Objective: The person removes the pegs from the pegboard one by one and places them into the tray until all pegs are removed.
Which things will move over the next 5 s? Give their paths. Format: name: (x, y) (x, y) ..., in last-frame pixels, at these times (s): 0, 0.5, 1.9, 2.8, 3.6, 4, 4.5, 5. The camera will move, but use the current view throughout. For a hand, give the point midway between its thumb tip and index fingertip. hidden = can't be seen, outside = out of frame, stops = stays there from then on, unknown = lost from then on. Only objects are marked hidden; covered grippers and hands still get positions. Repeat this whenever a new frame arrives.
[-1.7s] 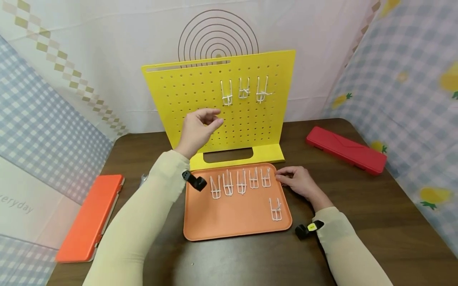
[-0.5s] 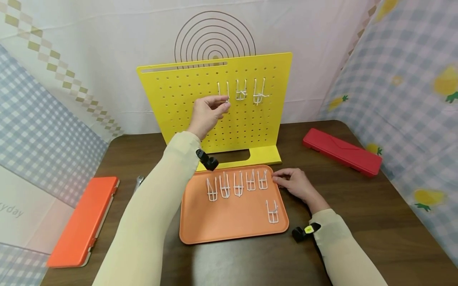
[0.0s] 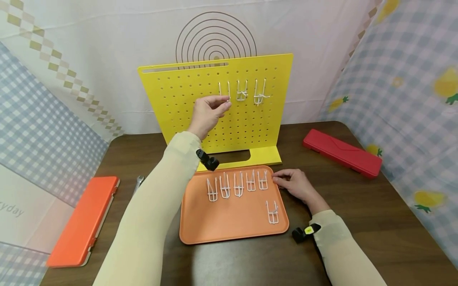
white wire peg hook: (225, 95) (225, 94) (200, 113) (209, 169) (240, 206) (254, 213) (260, 217) (260, 217)
left hand: (232, 101) (232, 101) (203, 119) (209, 169) (244, 202) (260, 207) (266, 213) (266, 214)

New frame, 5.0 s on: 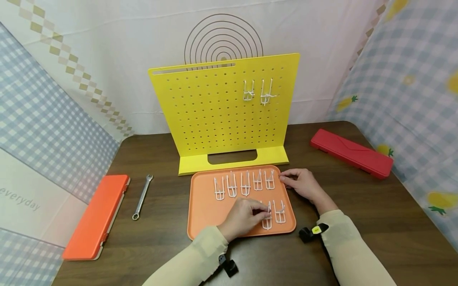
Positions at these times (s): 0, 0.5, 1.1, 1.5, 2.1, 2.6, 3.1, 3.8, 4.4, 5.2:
left hand: (272, 214) (272, 214) (260, 201) (244, 161) (241, 111) (250, 102) (257, 98) (257, 96) (257, 95) (253, 96)

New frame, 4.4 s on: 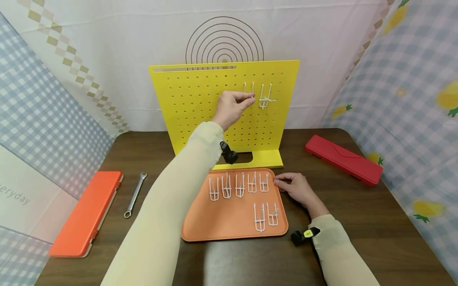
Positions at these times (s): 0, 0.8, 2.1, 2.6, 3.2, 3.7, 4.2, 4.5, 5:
white wire peg hook: (248, 93) (247, 93) (195, 134) (189, 170) (201, 200) (226, 215) (241, 215) (245, 216) (245, 217)
left hand: (256, 98) (253, 99) (195, 130) (186, 163) (200, 193) (227, 209) (244, 209) (249, 210) (251, 211)

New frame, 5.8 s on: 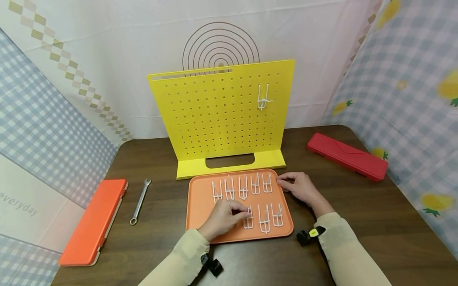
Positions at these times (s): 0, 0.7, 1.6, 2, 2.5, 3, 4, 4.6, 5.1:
left hand: (253, 214) (250, 207) (250, 172) (257, 149) (265, 125) (272, 108) (275, 102) stops

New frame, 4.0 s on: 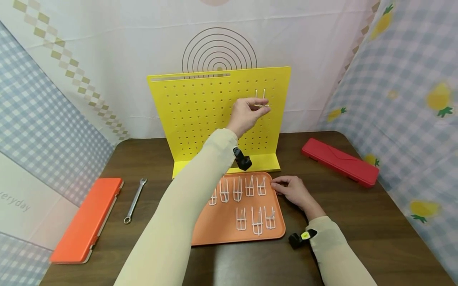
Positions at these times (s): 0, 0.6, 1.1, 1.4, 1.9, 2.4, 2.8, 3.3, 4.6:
white wire peg hook: (260, 102) (260, 101) (261, 100) (260, 100) (252, 101) (237, 105) (224, 113) (204, 134) (212, 218)
left hand: (271, 106) (270, 106) (271, 105) (269, 106) (260, 106) (243, 109) (228, 117) (205, 135) (214, 205)

